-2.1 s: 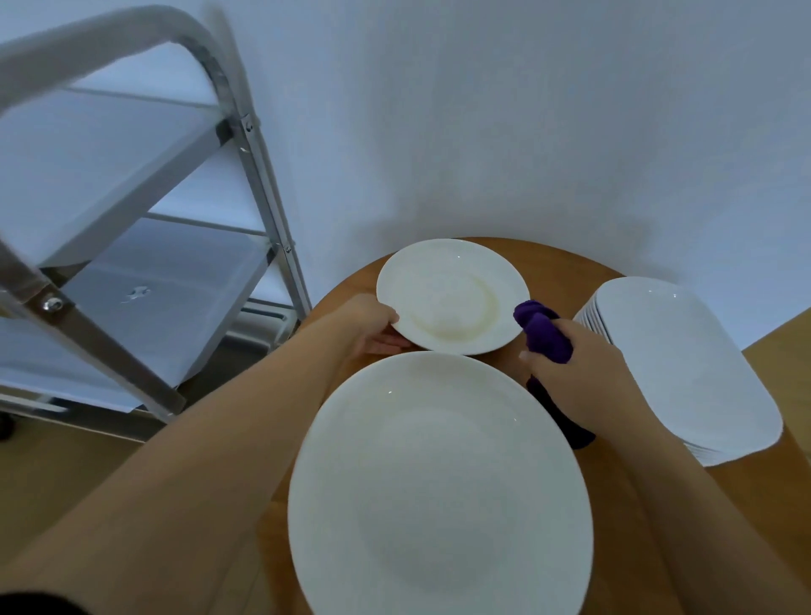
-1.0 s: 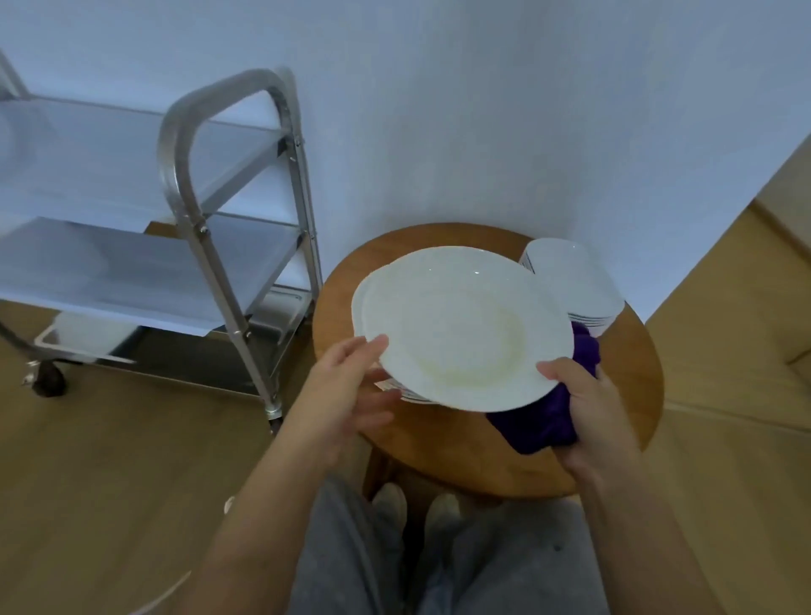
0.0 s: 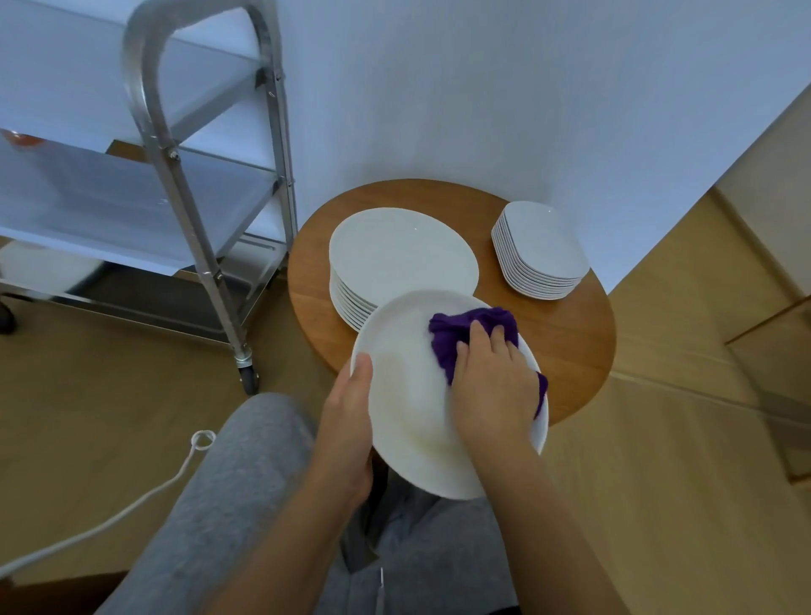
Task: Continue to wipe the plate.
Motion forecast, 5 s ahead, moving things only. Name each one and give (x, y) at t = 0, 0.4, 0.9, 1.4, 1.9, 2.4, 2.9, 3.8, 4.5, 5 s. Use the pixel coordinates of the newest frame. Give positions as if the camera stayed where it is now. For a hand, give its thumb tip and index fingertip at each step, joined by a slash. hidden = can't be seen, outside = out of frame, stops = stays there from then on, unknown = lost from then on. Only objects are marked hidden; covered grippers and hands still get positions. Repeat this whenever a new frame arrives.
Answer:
round white plate: (449, 393) (426, 388) (415, 397) (452, 427) (411, 377) (416, 359) (449, 328) (453, 330) (418, 356) (435, 312)
purple cloth: (475, 342) (382, 361) (453, 442) (392, 432) (445, 333) (381, 416) (425, 387) (569, 375) (448, 284) (525, 275)
left hand: (360, 350)/(384, 341) (336, 345)/(371, 334) (326, 345)/(370, 344) (366, 365)/(408, 380) (329, 343)/(366, 331) (328, 322)/(378, 330) (390, 306)/(389, 298) (375, 322)/(405, 313) (444, 329)/(401, 289) (419, 319)/(377, 263)
right hand: (467, 338)/(477, 317) (349, 375)/(349, 332) (451, 485)/(413, 455) (379, 467)/(347, 415) (424, 362)/(423, 309) (348, 485)/(346, 396) (412, 408)/(418, 376) (489, 431)/(489, 323) (443, 363)/(404, 226) (484, 327)/(504, 187)

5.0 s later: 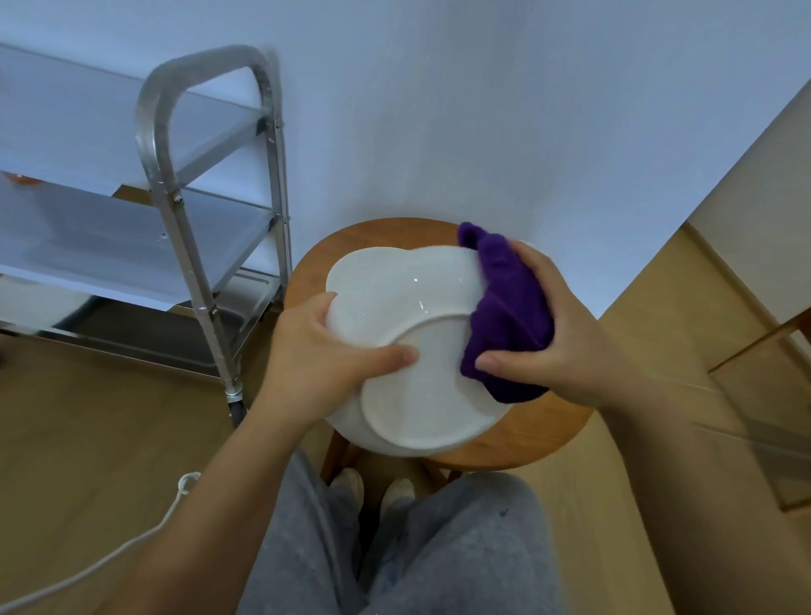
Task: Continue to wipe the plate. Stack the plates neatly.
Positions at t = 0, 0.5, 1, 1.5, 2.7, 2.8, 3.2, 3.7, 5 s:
round white plate: (428, 351) (444, 312) (442, 348) (438, 323) (435, 226) (436, 242) (398, 288) (399, 292) (408, 234)
purple cloth: (509, 317) (516, 353) (529, 333) (483, 384) (503, 367) (505, 379) (484, 398) (472, 412) (426, 327)
stack of round white plates: (361, 273) (361, 273) (361, 273) (361, 273) (361, 273) (361, 273) (361, 273) (361, 273) (406, 241)
left hand: (413, 357)/(374, 305) (415, 329)/(385, 298) (381, 292)/(392, 272) (429, 312)/(417, 316) (447, 282)/(433, 280) (458, 293)/(447, 265) (433, 331)/(440, 303) (424, 356)/(421, 315) (375, 251)/(366, 248)
right hand: (473, 365)/(488, 238) (506, 325)/(529, 300) (519, 319)/(514, 293) (489, 353)/(502, 335) (504, 346)/(504, 320) (505, 357)/(502, 332) (480, 372)/(482, 349) (464, 387)/(462, 374) (413, 288)/(424, 280)

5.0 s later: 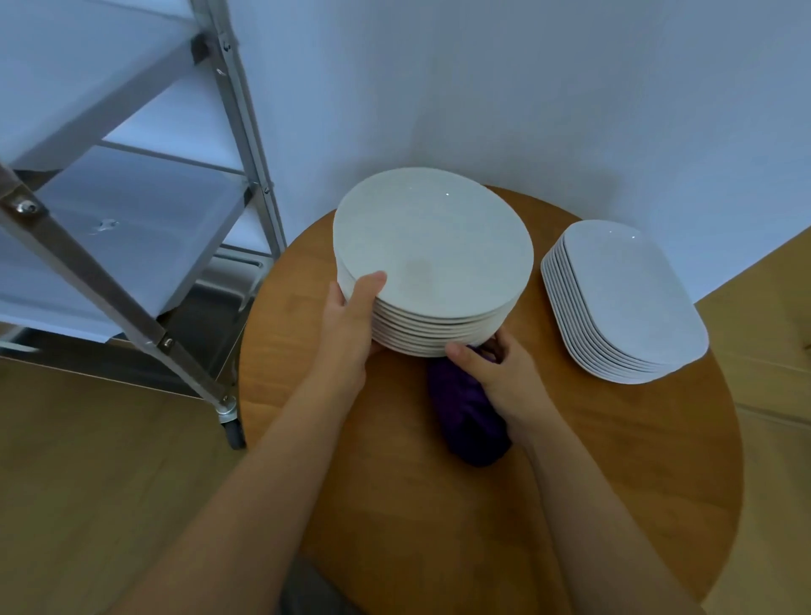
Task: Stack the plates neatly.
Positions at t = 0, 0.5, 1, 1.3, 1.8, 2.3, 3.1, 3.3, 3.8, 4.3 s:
round white plate: (433, 241) (440, 205) stops
purple cloth: (466, 408) (476, 388) (607, 446) (603, 429) (625, 521) (628, 614) (669, 519) (527, 478) (475, 468) (483, 453)
stack of round white plates: (431, 266) (435, 234) stops
stack of oblong white plates: (621, 304) (621, 304) (630, 307) (630, 308) (619, 369) (493, 473) (446, 558) stops
oblong white plate: (635, 292) (635, 292) (639, 294) (636, 295) (626, 358) (497, 460) (454, 491) (454, 491) (455, 466) (462, 477)
left hand: (378, 273)/(366, 260) (396, 250)/(368, 265) (615, 303)/(558, 299) (598, 318)/(567, 301) (589, 389)/(552, 364) (549, 533)/(439, 483) (357, 503)/(343, 480) (369, 443)/(334, 405) (350, 429)/(328, 392) (345, 363)/(370, 380)
right hand: (445, 348)/(460, 312) (465, 323)/(490, 302) (677, 355)/(617, 383) (641, 347)/(617, 362) (627, 426)/(612, 427) (571, 494)/(562, 498) (742, 390)/(723, 396) (592, 370)/(596, 368) (397, 501)/(464, 385) (456, 464)/(463, 406)

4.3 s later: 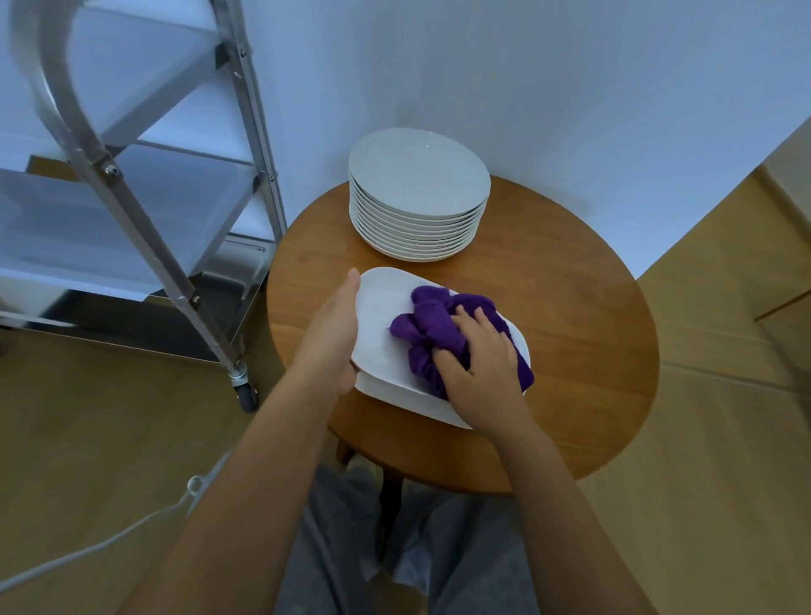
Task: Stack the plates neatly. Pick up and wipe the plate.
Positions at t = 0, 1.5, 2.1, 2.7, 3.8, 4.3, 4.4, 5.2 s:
purple cloth: (454, 336) (529, 324) (567, 363) (532, 406) (436, 438) (555, 431) (617, 427) (442, 409)
oblong white plate: (437, 336) (453, 341) (500, 355) (449, 348) (437, 353) (474, 328) (478, 332) (504, 450)
left hand: (354, 271)/(372, 289) (347, 253)/(381, 283) (385, 329)/(416, 317) (372, 257)/(400, 263) (352, 270)/(410, 294) (386, 279)/(374, 265) (390, 303)/(348, 284) (403, 396)/(435, 379)
right hand: (435, 341)/(439, 307) (499, 337)/(501, 298) (539, 336)/(569, 330) (492, 398)/(526, 349) (406, 510)/(389, 419) (507, 414)/(552, 394) (566, 412)/(599, 364) (378, 420)/(391, 329)

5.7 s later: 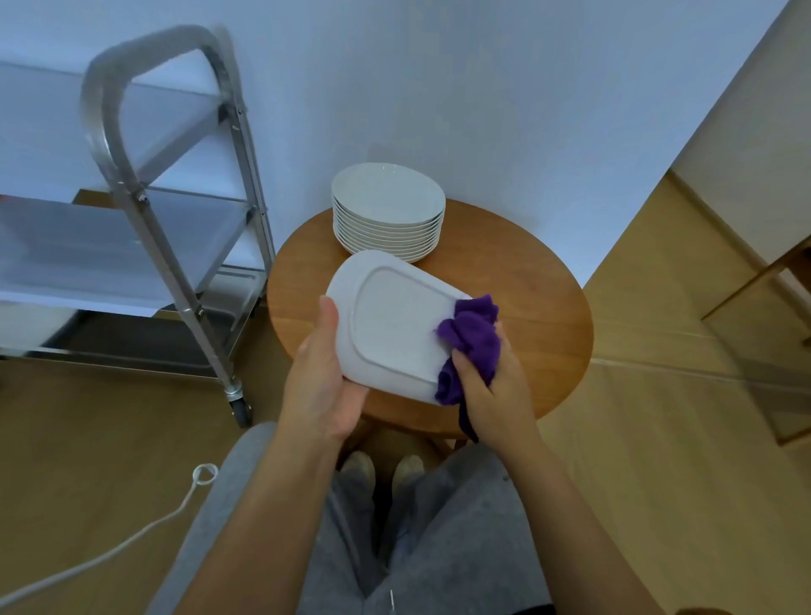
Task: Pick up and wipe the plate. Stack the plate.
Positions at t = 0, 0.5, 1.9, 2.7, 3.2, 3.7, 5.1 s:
purple cloth: (469, 347) (504, 356) (555, 404) (516, 382) (506, 392) (498, 313) (456, 368)
oblong white plate: (408, 327) (482, 307) (539, 320) (517, 320) stops
oblong white plate: (392, 329) (392, 329) (392, 329) (423, 305) (418, 329) (389, 330) (406, 346)
left hand: (334, 295)/(369, 283) (496, 347)/(503, 322) (364, 324)/(355, 355) (352, 332)/(356, 347) (357, 328)/(362, 344) (318, 304)/(350, 313) (321, 293)/(352, 306)
right hand: (450, 342)/(458, 315) (548, 276)/(474, 284) (552, 380)/(567, 355) (502, 349)/(511, 347) (483, 363)/(504, 348) (464, 316)/(481, 292) (433, 422)/(402, 364)

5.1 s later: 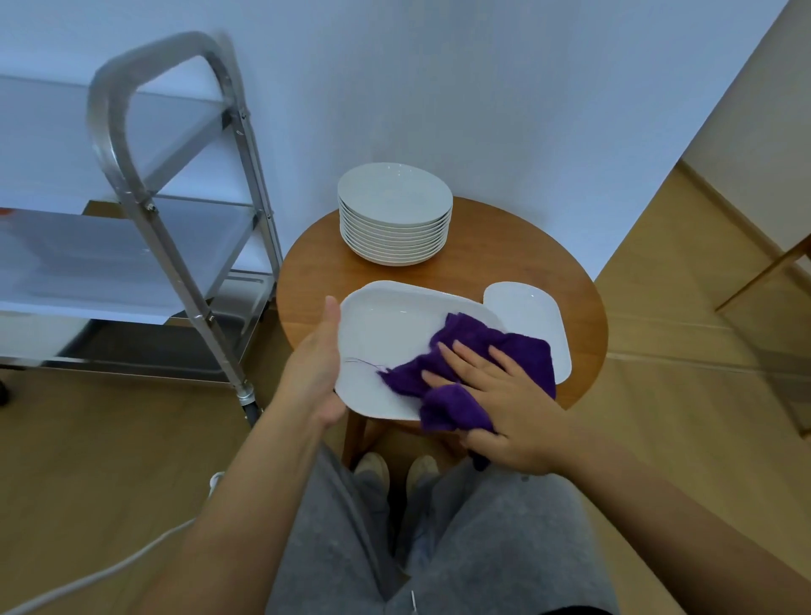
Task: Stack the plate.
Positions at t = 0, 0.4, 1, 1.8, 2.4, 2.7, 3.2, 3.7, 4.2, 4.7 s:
purple cloth: (471, 370) (453, 349) (501, 352) (493, 360) (499, 392) (537, 402) (537, 367) (488, 346) (447, 346) (523, 340)
oblong white plate: (424, 353) (465, 403) (408, 359) (434, 349) (420, 327) (430, 357) (452, 351) (446, 356) (430, 312) (433, 312)
left hand: (332, 297)/(364, 310) (406, 311)/(428, 337) (324, 279)/(345, 288) (397, 286)/(408, 291) (344, 299)/(356, 292) (366, 373)/(395, 301) (427, 354)/(422, 353) (426, 314)/(441, 327) (343, 291)/(378, 292) (352, 279)/(380, 284)
right hand: (449, 426)/(416, 367) (397, 378)/(378, 296) (469, 342)/(462, 318) (456, 323)/(465, 316) (483, 342)/(488, 347) (499, 355)/(498, 366) (551, 322)/(530, 329) (453, 318)/(479, 282) (408, 368)/(405, 321) (519, 311)/(521, 303)

